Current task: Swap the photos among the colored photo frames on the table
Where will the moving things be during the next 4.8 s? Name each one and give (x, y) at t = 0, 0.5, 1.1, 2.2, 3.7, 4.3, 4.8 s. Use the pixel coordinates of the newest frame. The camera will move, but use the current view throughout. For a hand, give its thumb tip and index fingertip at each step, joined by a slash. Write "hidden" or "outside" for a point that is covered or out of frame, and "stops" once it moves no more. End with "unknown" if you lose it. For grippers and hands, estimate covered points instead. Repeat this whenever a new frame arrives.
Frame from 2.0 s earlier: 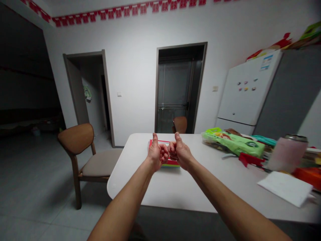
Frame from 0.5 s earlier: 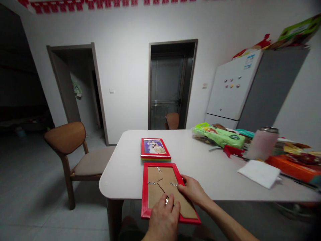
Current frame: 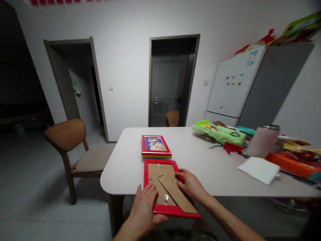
red photo frame: (166, 184) (165, 184) (164, 183) (163, 183) (165, 180) (171, 178) (172, 180)
brown backing board: (166, 184) (165, 184) (163, 183) (162, 184) (129, 179) (126, 180) (126, 180)
photo of couple in red dress and dark suit: hidden hidden hidden hidden (164, 179) (169, 177) (150, 175)
left hand: (167, 224)/(160, 193) (164, 222)/(156, 187) (164, 222)/(159, 195) (166, 222)/(159, 193) (119, 179)/(119, 171) (175, 200)/(170, 180) (148, 177)/(148, 163)
right hand: (179, 181)/(174, 176) (176, 178)/(172, 175) (165, 197)/(162, 198) (159, 167)/(158, 165) (166, 185)/(165, 181) (183, 171)/(183, 162) (182, 172)/(181, 163)

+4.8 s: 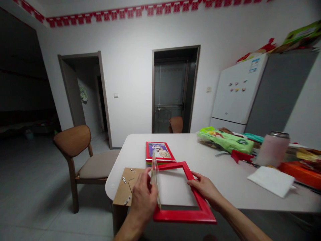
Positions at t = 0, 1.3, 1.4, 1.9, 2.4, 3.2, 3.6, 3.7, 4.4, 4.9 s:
brown backing board: (130, 187) (130, 187) (130, 187) (130, 187) (130, 187) (130, 187) (133, 185) (133, 185) (180, 190) (177, 188)
photo of couple in red dress and dark suit: (155, 182) (156, 186) (156, 183) (177, 181) (180, 189) (178, 191) (180, 191) (180, 191) hidden hidden
left hand: (154, 184)/(154, 170) (159, 214)/(161, 192) (159, 207)/(162, 186) (164, 185)/(159, 173) (178, 230)/(171, 198) (176, 231)/(172, 201) (121, 206)/(123, 189) (123, 204)/(126, 188) (176, 211)/(176, 199) (180, 224)/(175, 202)
right hand: (188, 180)/(187, 171) (164, 182)/(161, 181) (163, 176)/(160, 174) (183, 179)/(178, 171) (191, 181)/(183, 179) (183, 182)/(183, 178) (137, 201)/(139, 191) (138, 201)/(138, 187) (196, 203)/(186, 193) (187, 187)/(184, 182)

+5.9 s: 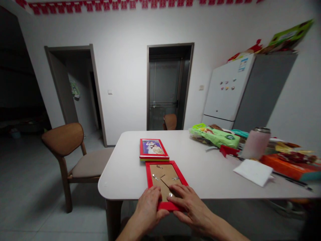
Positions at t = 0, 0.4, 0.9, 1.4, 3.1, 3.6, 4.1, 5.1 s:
red photo frame: (168, 183) (167, 184) (165, 185) (164, 186) (215, 172) (210, 172) stops
brown backing board: (168, 182) (166, 183) (165, 184) (164, 187) hidden hidden hidden hidden
red photo frame: (153, 148) (153, 148) (153, 148) (153, 148) (153, 148) (153, 148) (152, 150) (165, 185)
left hand: (168, 213)/(161, 190) (166, 218)/(163, 195) (166, 221)/(162, 201) (166, 223)/(159, 193) (204, 188)/(199, 172) (202, 193)/(200, 181) (154, 164)/(152, 163) (178, 210)/(184, 201)
right hand: (175, 213)/(168, 201) (162, 185)/(155, 178) (157, 186)/(152, 184) (158, 170)/(158, 172) unknown

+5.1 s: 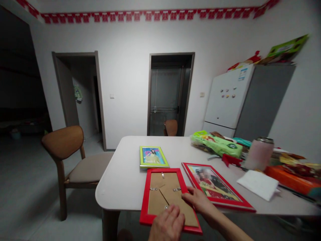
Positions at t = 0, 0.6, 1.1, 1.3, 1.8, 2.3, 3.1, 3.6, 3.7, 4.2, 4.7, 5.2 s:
red photo frame: (166, 195) (165, 199) (164, 198) (164, 199) (163, 198) (163, 198) (163, 198) (165, 201) (165, 202) (163, 197) (168, 197) (168, 193)
brown backing board: (166, 195) (165, 199) (163, 198) (162, 198) (162, 198) (162, 197) (161, 197) (161, 191) (155, 188) (124, 191) (128, 193) (123, 194)
purple wedding photo with cream paper backing: hidden hidden hidden hidden hidden hidden hidden hidden hidden (165, 196) (165, 196) (164, 187)
left hand: (180, 224)/(186, 215) (175, 230)/(177, 211) (151, 211)/(147, 190) (150, 210)/(146, 189) (150, 210)/(147, 189) (150, 210)/(145, 189) (149, 208)/(144, 189) (150, 199)/(148, 188) (142, 188)/(143, 186) (112, 188)/(113, 189) (116, 195)/(114, 184) (178, 209)/(179, 190)
right hand: (181, 194)/(175, 190) (181, 197)/(177, 185) (174, 189)/(171, 188) (168, 201)/(163, 197) (163, 213)/(159, 215) (150, 186)/(149, 187) (166, 203)/(164, 195) (167, 195)/(162, 186) (160, 191)/(157, 181) (177, 192)/(176, 185) (182, 190)/(181, 177) (177, 181)/(180, 170)

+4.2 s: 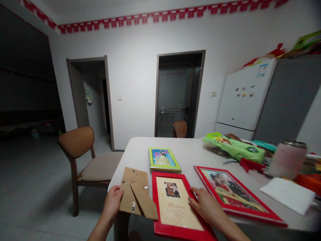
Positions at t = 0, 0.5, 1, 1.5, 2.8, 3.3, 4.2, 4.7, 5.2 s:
red photo frame: (176, 201) (180, 201) (181, 196) (182, 199) stops
purple wedding photo with cream paper backing: (176, 200) (176, 200) (177, 191) (155, 193) (159, 178) (187, 199) (180, 198) stops
left hand: (124, 188)/(125, 189) (128, 195)/(125, 183) (195, 215)/(195, 194) (142, 201)/(142, 188) (157, 188)/(158, 178) (171, 211)/(165, 191) (177, 217)/(180, 208) unknown
right hand: (191, 196)/(189, 189) (197, 195)/(195, 181) (192, 185)/(194, 173) (197, 191)/(194, 182) (169, 177)/(166, 177) (195, 188)/(185, 180) (189, 185)/(188, 189) (188, 190)/(187, 186) (165, 194)/(161, 188)

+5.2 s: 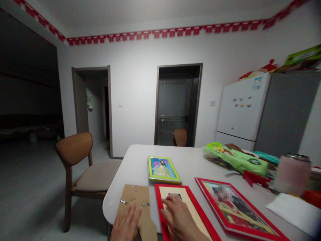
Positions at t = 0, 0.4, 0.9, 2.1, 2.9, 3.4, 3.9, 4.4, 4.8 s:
brown backing board: (135, 209) (136, 205) (182, 215) (182, 216) (182, 216) (185, 218) (183, 218) (181, 217) (177, 216)
left hand: (137, 238)/(144, 212) (119, 231)/(125, 215) outside/(184, 230) outside/(166, 221) outside/(176, 238) outside/(180, 238) outside/(176, 225) outside/(176, 225) outside/(174, 223)
right hand: (164, 211)/(161, 204) (140, 234)/(135, 210) outside/(191, 218) (202, 234)/(193, 221) (197, 240)/(187, 228) (195, 210)/(191, 211) (196, 212)/(193, 215) (176, 193)/(177, 198) (172, 189)/(173, 192)

